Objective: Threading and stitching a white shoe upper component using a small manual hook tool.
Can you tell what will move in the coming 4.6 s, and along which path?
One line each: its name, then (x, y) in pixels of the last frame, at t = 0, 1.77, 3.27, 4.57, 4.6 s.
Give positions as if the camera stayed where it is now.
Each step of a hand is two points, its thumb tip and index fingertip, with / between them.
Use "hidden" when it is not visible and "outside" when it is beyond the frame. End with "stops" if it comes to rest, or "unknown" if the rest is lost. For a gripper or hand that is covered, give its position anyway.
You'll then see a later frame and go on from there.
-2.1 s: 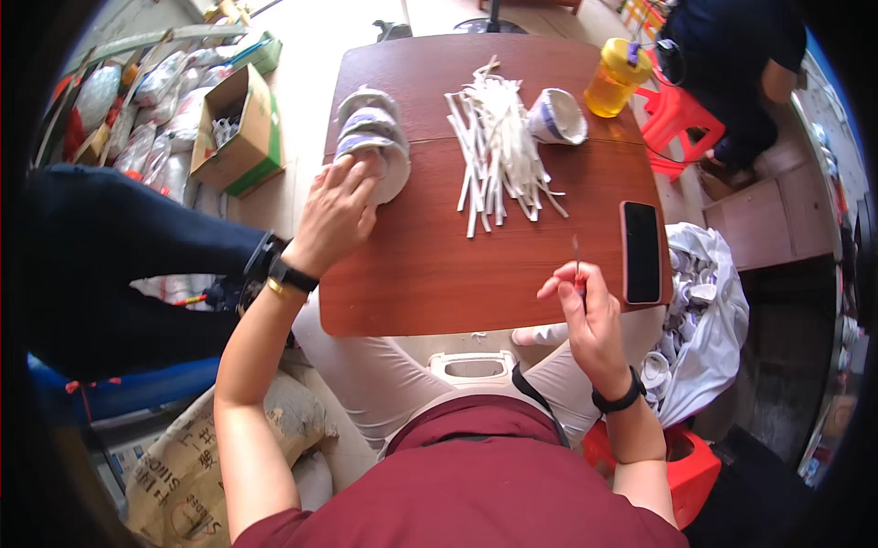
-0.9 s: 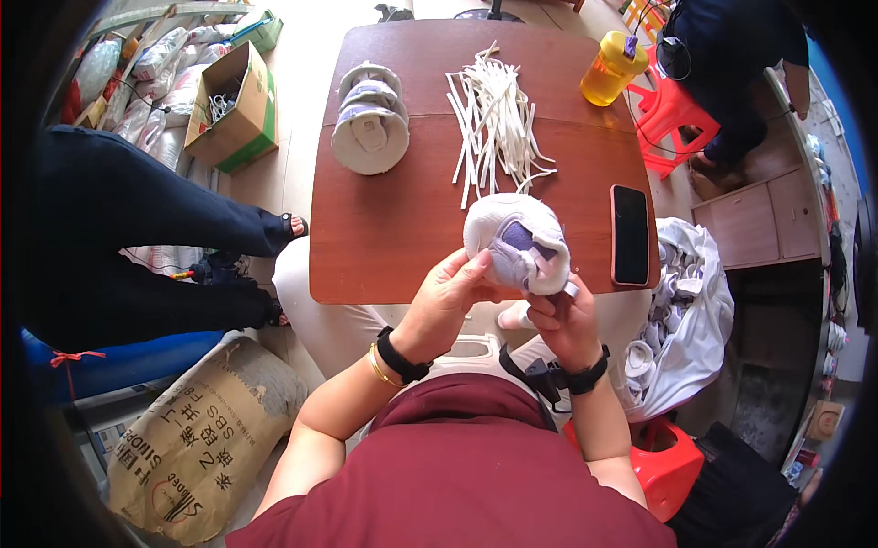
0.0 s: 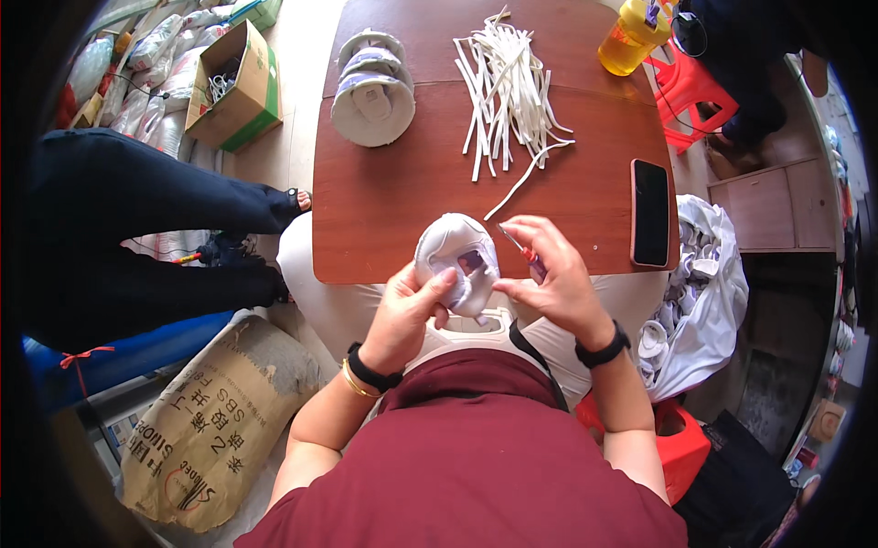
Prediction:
white and lavender shoe upper: (457, 263) (468, 263) (489, 260) stops
red-handled hook tool: (530, 256) (536, 256) (534, 269) (524, 283) (524, 283)
flat white lace: (525, 175) (577, 249) (508, 270) (536, 252) (537, 252)
left hand: (448, 272)/(459, 266) (461, 271)/(467, 253) (493, 278)/(495, 257) stops
right hand: (499, 283)/(505, 229) (535, 261)/(537, 255) (517, 273)/(521, 264) (537, 289)/(525, 279) (537, 289)/(526, 279)

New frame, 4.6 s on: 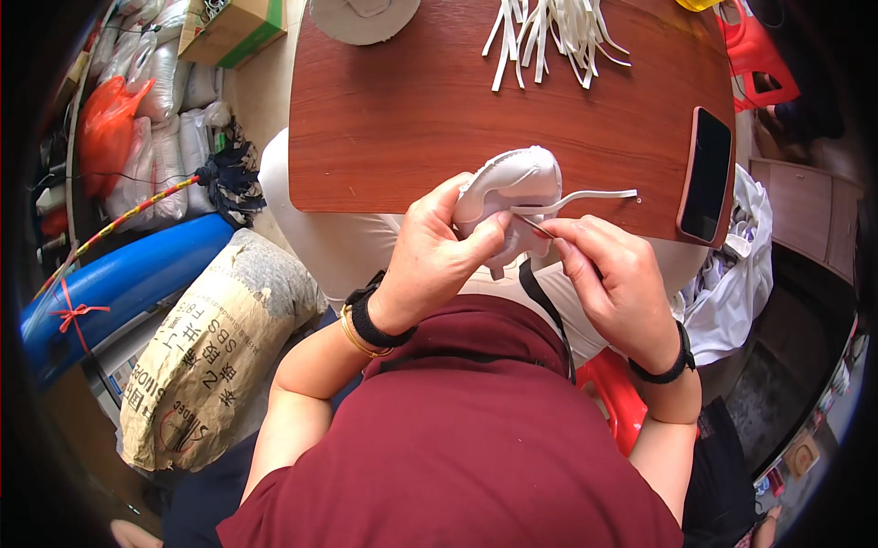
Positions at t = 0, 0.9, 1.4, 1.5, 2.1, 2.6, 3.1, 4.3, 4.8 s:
white and lavender shoe upper: (510, 200) (525, 194) (520, 170) (517, 165) (501, 151) (505, 155) (485, 144) (476, 155) (439, 121)
red-handled hook tool: (546, 234) (528, 214) hidden hidden hidden (503, 186) hidden hidden (519, 216)
flat white lace: (569, 199) (586, 202) (573, 186) (574, 185) (569, 182) (508, 172) (573, 192) (600, 221) (487, 194)
left hand: (507, 216)/(510, 188) (504, 212)/(514, 191) (488, 188)/(502, 170) (485, 187)/(501, 169) (474, 168)/(480, 159) (479, 176)/(488, 161) (459, 166)/(468, 151) (463, 198)/(486, 182) (419, 174)/(442, 158)
right hand: (561, 245)/(549, 229) (549, 244)/(546, 227) (522, 222)/(512, 198) (523, 221)/(512, 187) (510, 209)/(501, 193) (521, 185)/(513, 193) (489, 193)/(490, 182) (504, 209)/(497, 199) (538, 236)/(537, 223)

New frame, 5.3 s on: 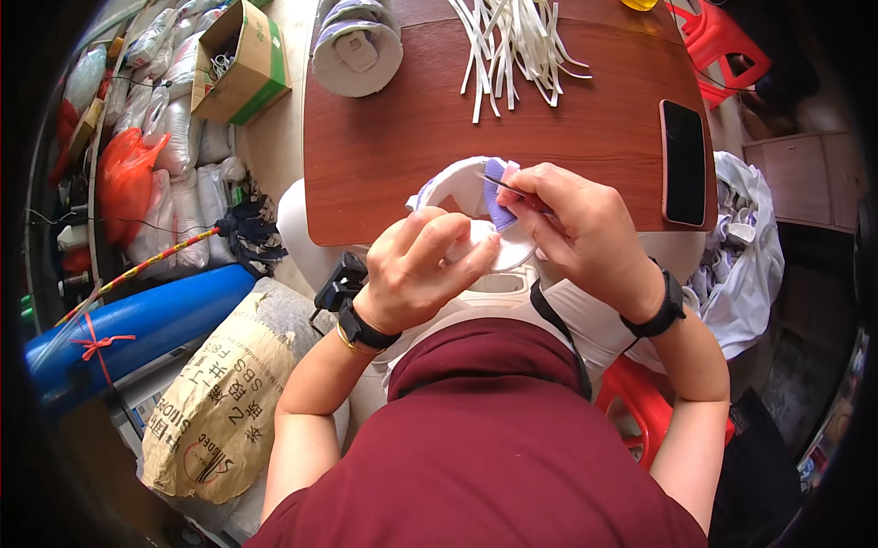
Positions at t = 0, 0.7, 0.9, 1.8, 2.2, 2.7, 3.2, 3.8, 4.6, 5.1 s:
white and lavender shoe upper: (473, 208) (466, 224) (468, 225) (456, 211) (446, 201) (449, 193) (466, 199) (464, 198) (477, 200) (470, 204)
red-handled hook tool: (528, 199) (512, 225) (509, 230) (556, 219) (515, 235) (528, 224) (514, 216) (510, 218) (535, 210) (543, 217)
flat white lace: hidden hidden hidden (496, 236) (472, 194) (475, 185) (485, 211) (494, 264) (498, 233) (488, 232)
left hand: (468, 256)/(492, 243) (477, 272)/(494, 276) (472, 273)/(496, 269) (451, 223)/(444, 218) (432, 214)/(445, 206) (431, 210)/(454, 192) (465, 238)/(479, 216) (463, 243)/(466, 213) (482, 235)/(491, 214) (475, 236)/(480, 209)
right hand: (527, 200)/(520, 183) (502, 251)/(508, 242) (501, 248)/(506, 242) (530, 222)/(523, 211) (490, 239)/(494, 225) (502, 225)/(506, 217) (487, 223)/(492, 216) (485, 231)/(490, 223) (500, 220)/(502, 219) (502, 205)/(504, 205)

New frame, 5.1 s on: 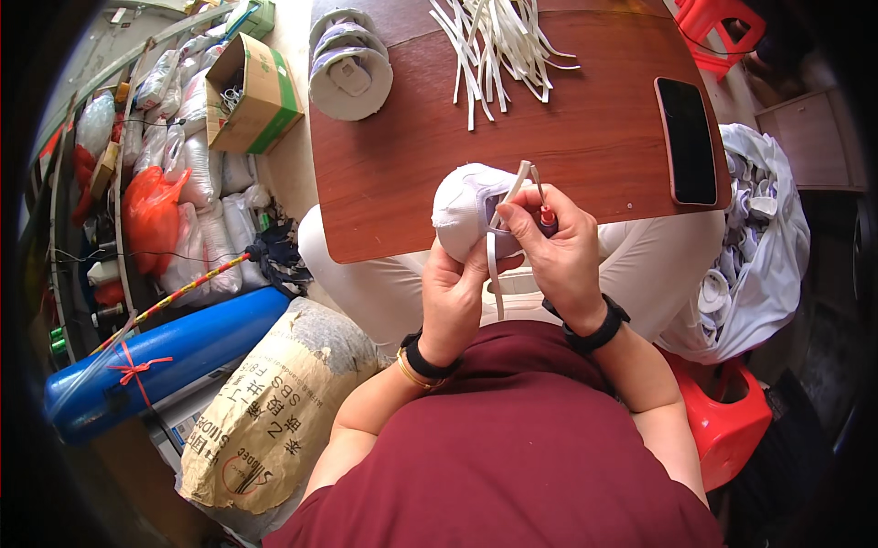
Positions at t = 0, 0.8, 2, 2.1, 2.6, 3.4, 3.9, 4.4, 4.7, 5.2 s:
white and lavender shoe upper: (475, 210) (477, 202) (469, 217) (470, 217) (457, 225) (464, 231) (467, 224) (468, 206) (468, 200) (460, 194)
red-handled hook tool: (546, 215) (541, 219) (527, 233) (525, 232) (503, 250) (506, 265) (552, 230) (536, 234) (536, 230) (505, 255)
flat white lace: (494, 236) (496, 191) (494, 209) (490, 247) (449, 253) (474, 262) (502, 235) (485, 232) (487, 226) (479, 219)
left hand: (482, 241)/(486, 214) (489, 231)/(493, 212) (486, 252)/(490, 229) (477, 257)/(480, 236) (449, 254)/(438, 212) (452, 260)/(457, 226) (454, 240)/(460, 210) (468, 233)/(466, 208) (470, 231)/(464, 196) (467, 225)/(459, 206)
right hand: (504, 207)/(507, 207) (509, 219)/(507, 212) (496, 235)/(500, 235) (490, 242)/(497, 240) (479, 261)/(479, 239) (490, 270)/(485, 256) (508, 240)/(510, 235) (504, 243)/(510, 242) (504, 242)/(512, 245) (513, 271)/(502, 249)

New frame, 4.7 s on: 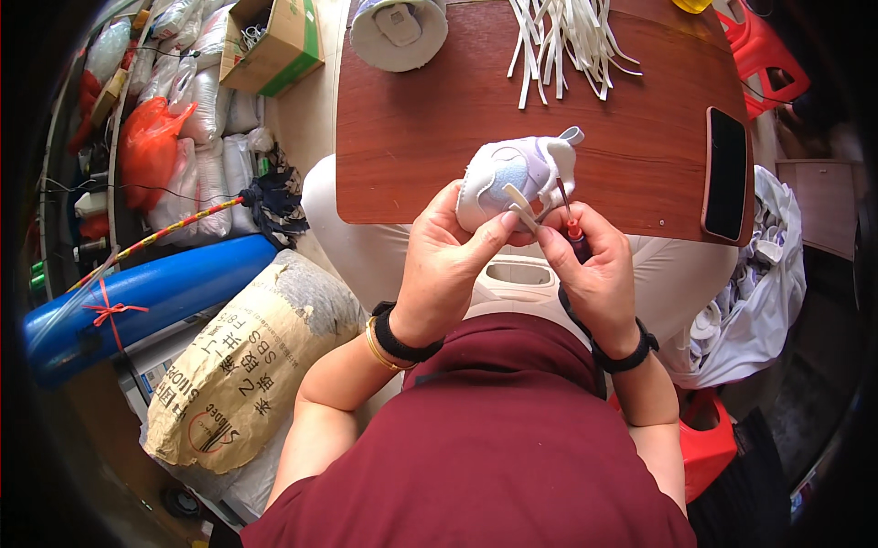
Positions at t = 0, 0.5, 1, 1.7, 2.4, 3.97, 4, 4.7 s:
white and lavender shoe upper: (513, 181) (504, 173) (509, 176) (507, 147) (499, 145) (491, 149) (491, 148) (505, 155)
red-handled hook tool: (573, 227) (539, 247) (539, 232) (525, 197) (509, 185) (514, 189) (515, 189) hidden
flat white lace: (525, 212) (519, 204) (524, 206) (520, 188) (536, 165) (527, 170) (530, 170) (544, 159)
left hand: (510, 215)/(508, 176) (506, 208)/(500, 186) (514, 217)/(513, 193) (505, 175)/(504, 162) (489, 173)/(493, 162) (487, 168)/(493, 160) (486, 167)/(492, 160) (501, 186)/(506, 168)
right hand: (540, 232)/(545, 237) (546, 266)/(537, 239) (552, 248)/(534, 241) (529, 208)/(519, 232) (514, 205)/(521, 212) (525, 205)/(532, 209) (526, 205)/(536, 207) (518, 190)/(511, 216)

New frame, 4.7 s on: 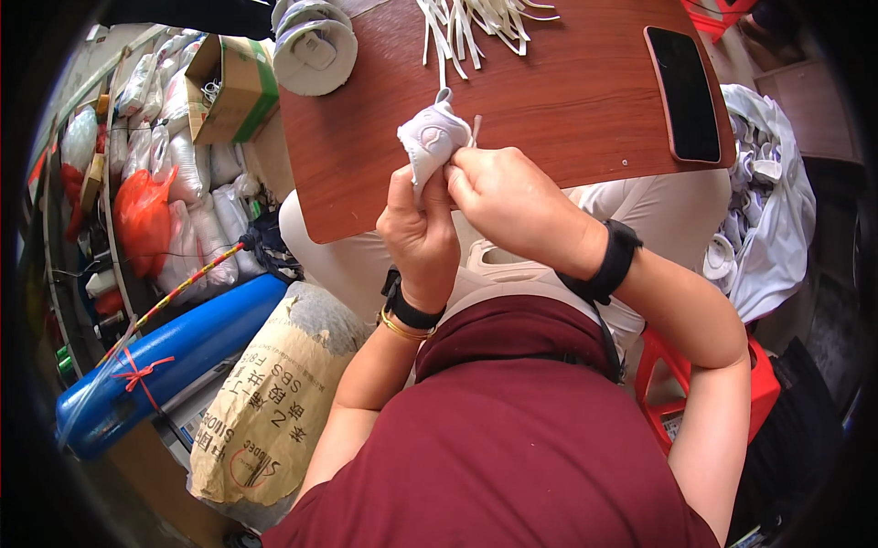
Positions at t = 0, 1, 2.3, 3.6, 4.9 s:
white and lavender shoe upper: (434, 141) (475, 171) (465, 172) (463, 160) (481, 167)
red-handled hook tool: hidden (527, 143) (526, 143) (533, 166) (558, 127)
flat white lace: (475, 133) (498, 209) (487, 203) (480, 163) (509, 174)
left hand: (439, 172)/(438, 153) (456, 181)/(465, 150) (447, 183)/(450, 160) (447, 177)/(454, 156) (458, 176)/(486, 157)
right hand: (456, 171)/(462, 198) (498, 180)/(505, 152) (493, 176)/(506, 133) (507, 173)/(508, 154) (523, 153)/(532, 122)

